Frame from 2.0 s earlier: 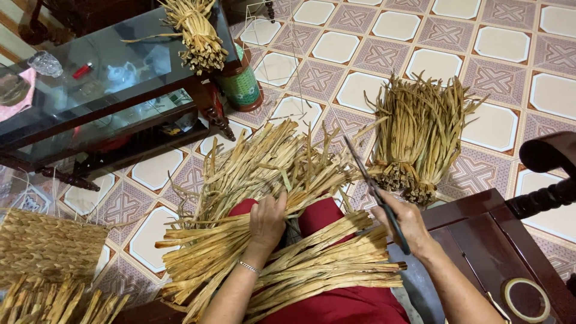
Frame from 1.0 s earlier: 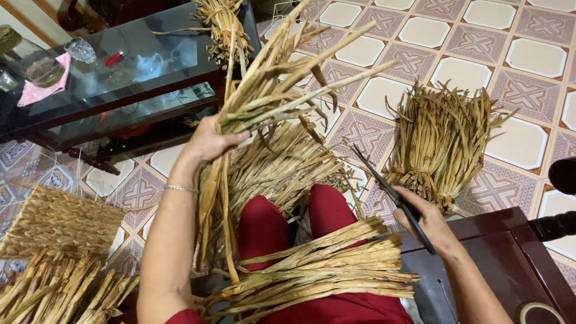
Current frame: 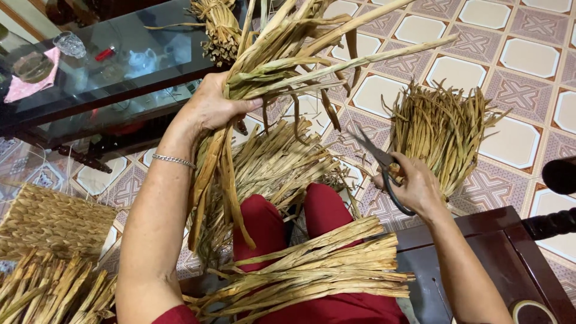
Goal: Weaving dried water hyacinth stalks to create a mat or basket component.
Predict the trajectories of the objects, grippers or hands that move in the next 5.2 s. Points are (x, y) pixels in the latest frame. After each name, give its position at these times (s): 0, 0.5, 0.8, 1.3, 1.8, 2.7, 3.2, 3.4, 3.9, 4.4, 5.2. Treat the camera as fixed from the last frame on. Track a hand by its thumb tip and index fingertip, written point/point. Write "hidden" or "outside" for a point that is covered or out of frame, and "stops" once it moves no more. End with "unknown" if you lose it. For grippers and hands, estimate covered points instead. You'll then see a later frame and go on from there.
black scissors: (383, 162) (375, 168) (379, 173) (383, 186) (397, 202) (445, 282) (425, 287) stops
bunch of long greenish-tan dried stalks: (234, 92) (232, 93) (232, 82) (233, 76) (231, 91) (246, 121) (246, 124) (250, 129) (251, 139) (250, 144) (238, 131)
left hand: (259, 104)/(258, 87) (258, 103)/(254, 89) (255, 89)/(252, 75) (260, 80)/(255, 70) (258, 95)/(254, 91) (268, 140)/(271, 117) (267, 140)/(267, 124) (272, 145)/(272, 128) (265, 159)/(271, 131) (259, 164)/(265, 144) (250, 123)/(252, 122)
right hand: (377, 179)/(393, 158) (361, 175)/(372, 160) (375, 175)/(381, 188) (373, 193)/(364, 177) (391, 214)/(405, 196) (447, 293)/(454, 267) (429, 241)/(436, 234) (371, 180)/(382, 156) (383, 113)/(380, 106) (538, 43)/(532, 44) (353, 115)/(353, 98)

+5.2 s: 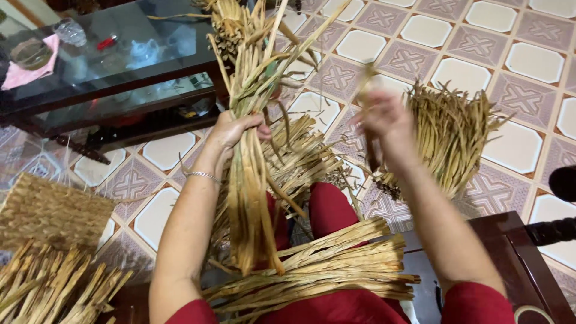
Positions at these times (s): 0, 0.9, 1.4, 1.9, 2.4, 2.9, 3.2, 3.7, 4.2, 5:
bunch of long greenish-tan dried stalks: (248, 126) (227, 93) (244, 81) (241, 92) (218, 107) (248, 220) (281, 251) (283, 245) (295, 247) (297, 245)
left hand: (261, 118)/(262, 118) (231, 85)/(213, 62) (251, 71)/(237, 54) (223, 68)/(209, 53) (172, 82)/(165, 69) (196, 249)/(198, 225) (242, 288)/(257, 294) (310, 310)/(274, 224) (327, 265)/(319, 218) (330, 273)/(321, 212)
right hand: (365, 114)/(366, 96) (278, 166)/(274, 155) (240, 178)/(257, 87) (278, 187)/(253, 151) (240, 212)/(232, 167) (327, 177)/(297, 175) (335, 225)/(323, 218) (333, 231)/(323, 217) (401, 222)/(402, 183) (426, 235)/(402, 227)

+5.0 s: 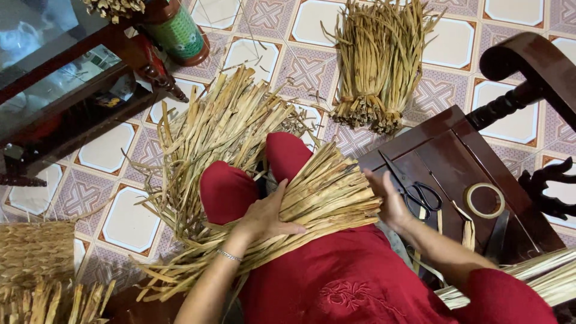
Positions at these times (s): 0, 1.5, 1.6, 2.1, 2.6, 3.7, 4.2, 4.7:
bunch of long greenish-tan dried stalks: (275, 214) (286, 237) stops
bunch of flat golden dried stalks: hidden hidden hidden (209, 133) (212, 135) (246, 145) stops
left hand: (304, 235)/(284, 178) (299, 223)/(300, 209) (278, 196)/(278, 199) (211, 141)/(196, 129) (214, 143)/(206, 139) (222, 167)/(224, 162) (232, 175)/(222, 161) (232, 173)/(230, 164)
right hand: (388, 172)/(366, 170) (270, 153)/(263, 159) (272, 149)/(264, 155) (265, 140)/(258, 147) (261, 141)/(255, 148) (279, 111)/(273, 112) (282, 111)/(272, 111) (279, 111)/(268, 110)

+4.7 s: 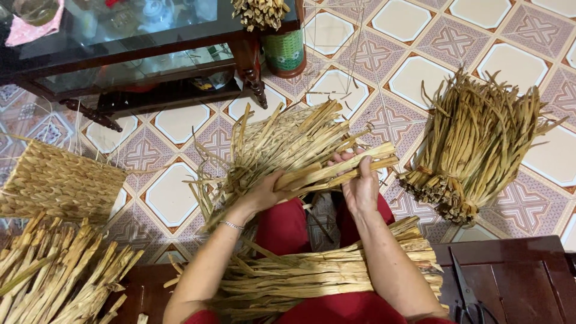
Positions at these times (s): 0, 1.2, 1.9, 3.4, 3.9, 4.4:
bunch of flat golden dried stalks: (315, 177) (315, 193) (316, 216) (318, 193) (320, 192) (312, 208)
left hand: (293, 196)/(290, 183) (303, 169)/(299, 178) (246, 149)/(231, 140) (277, 188)/(274, 175) (255, 160)/(258, 154) (262, 166)/(268, 169)
right hand: (369, 156)/(356, 148) (344, 163)/(330, 165) (341, 173)/(332, 178) (342, 165)/(340, 157) (349, 163)/(346, 156) (335, 176)/(331, 165)

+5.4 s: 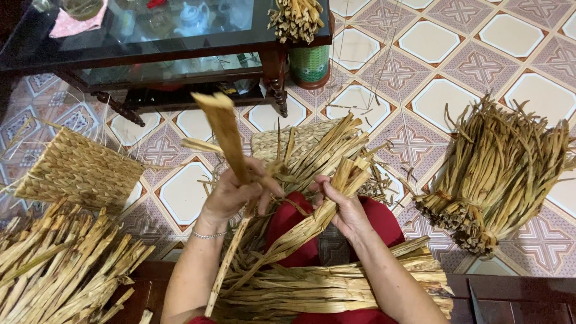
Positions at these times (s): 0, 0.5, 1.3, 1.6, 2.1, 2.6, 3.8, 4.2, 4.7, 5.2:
bunch of flat golden dried stalks: (320, 218) (323, 215) (316, 214) (319, 222) (320, 228) (326, 203) (320, 211) (323, 207) (323, 204) (335, 192)
left hand: (269, 184)/(276, 174) (311, 206)/(322, 204) (286, 162)/(298, 161) (280, 160)/(294, 168) (276, 162)/(277, 154) (282, 200)/(281, 194) (265, 146)/(264, 145) (284, 162)/(282, 164) (295, 127)/(296, 120) (323, 178)/(323, 174)
right hand: (325, 183)/(317, 178) (328, 189)/(327, 183) (316, 196)/(315, 182) (320, 189)/(319, 182) (320, 190)/(317, 184) (354, 172)/(348, 165) (339, 171)/(339, 182) (337, 171)/(336, 179) (344, 166)/(337, 166) (349, 169)/(347, 168)

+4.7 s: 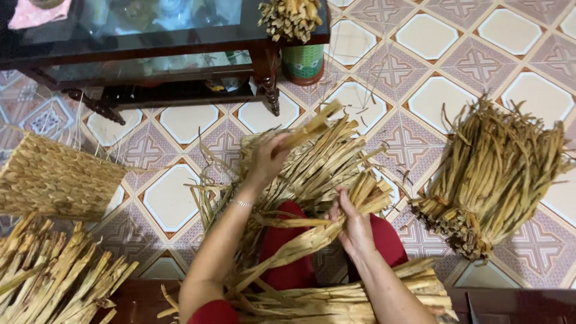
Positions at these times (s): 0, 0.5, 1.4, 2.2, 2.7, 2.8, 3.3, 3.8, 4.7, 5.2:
bunch of flat golden dried stalks: (322, 234) (335, 221) (339, 221) (339, 230) (345, 225) (346, 222) (347, 219) (330, 214) (315, 254) (325, 272)
left hand: (289, 146)/(290, 138) (322, 206)/(321, 200) (243, 182)/(243, 183) (309, 170)/(303, 170) (310, 152)/(304, 143) (322, 149)/(321, 148) (320, 161)/(314, 153) (288, 150)/(287, 137) (314, 227)/(315, 210) (295, 270)/(294, 254)
right hand: (345, 192)/(337, 190) (350, 195)/(347, 192) (385, 200)/(383, 192) (374, 195)/(369, 195) (371, 192)/(362, 188) (371, 190)/(362, 187) (369, 191)/(363, 186) (363, 180)/(353, 178) (328, 234)/(323, 221) (377, 262)/(363, 232)

